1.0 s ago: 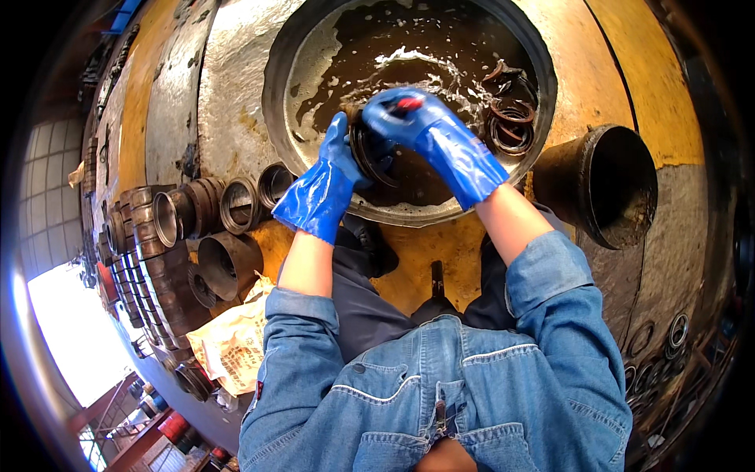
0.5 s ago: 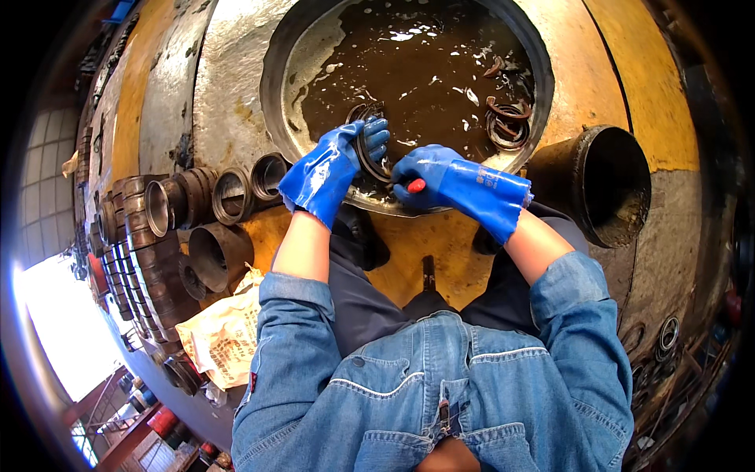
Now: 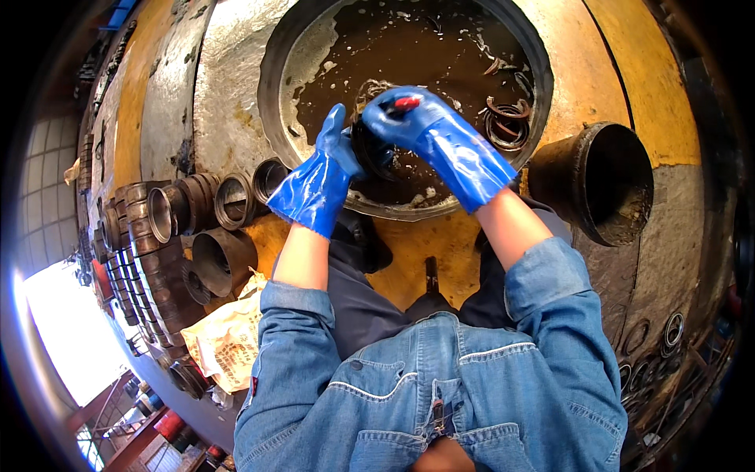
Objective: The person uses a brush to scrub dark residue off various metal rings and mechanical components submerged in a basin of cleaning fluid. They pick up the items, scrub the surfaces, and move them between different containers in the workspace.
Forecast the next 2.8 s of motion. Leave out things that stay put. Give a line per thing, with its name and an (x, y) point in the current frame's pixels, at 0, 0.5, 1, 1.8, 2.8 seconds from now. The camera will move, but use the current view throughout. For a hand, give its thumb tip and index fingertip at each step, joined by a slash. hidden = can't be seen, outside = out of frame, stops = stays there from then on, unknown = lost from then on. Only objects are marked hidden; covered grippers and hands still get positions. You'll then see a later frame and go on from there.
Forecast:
stack of dark metal rings: (372, 149) (364, 146) (403, 103) (375, 126) (382, 130)
red-handled scrub brush: (400, 107) (410, 180) (461, 95) (435, 79) (439, 85)
left hand: (337, 103)/(381, 116) (341, 107)/(376, 121) (399, 120)/(406, 114) (368, 139)/(368, 126) (382, 143)/(383, 130)
right hand: (370, 114)/(376, 117) (394, 188)/(397, 182) (446, 101)/(457, 105) (413, 84)/(416, 94) (423, 98)/(428, 105)

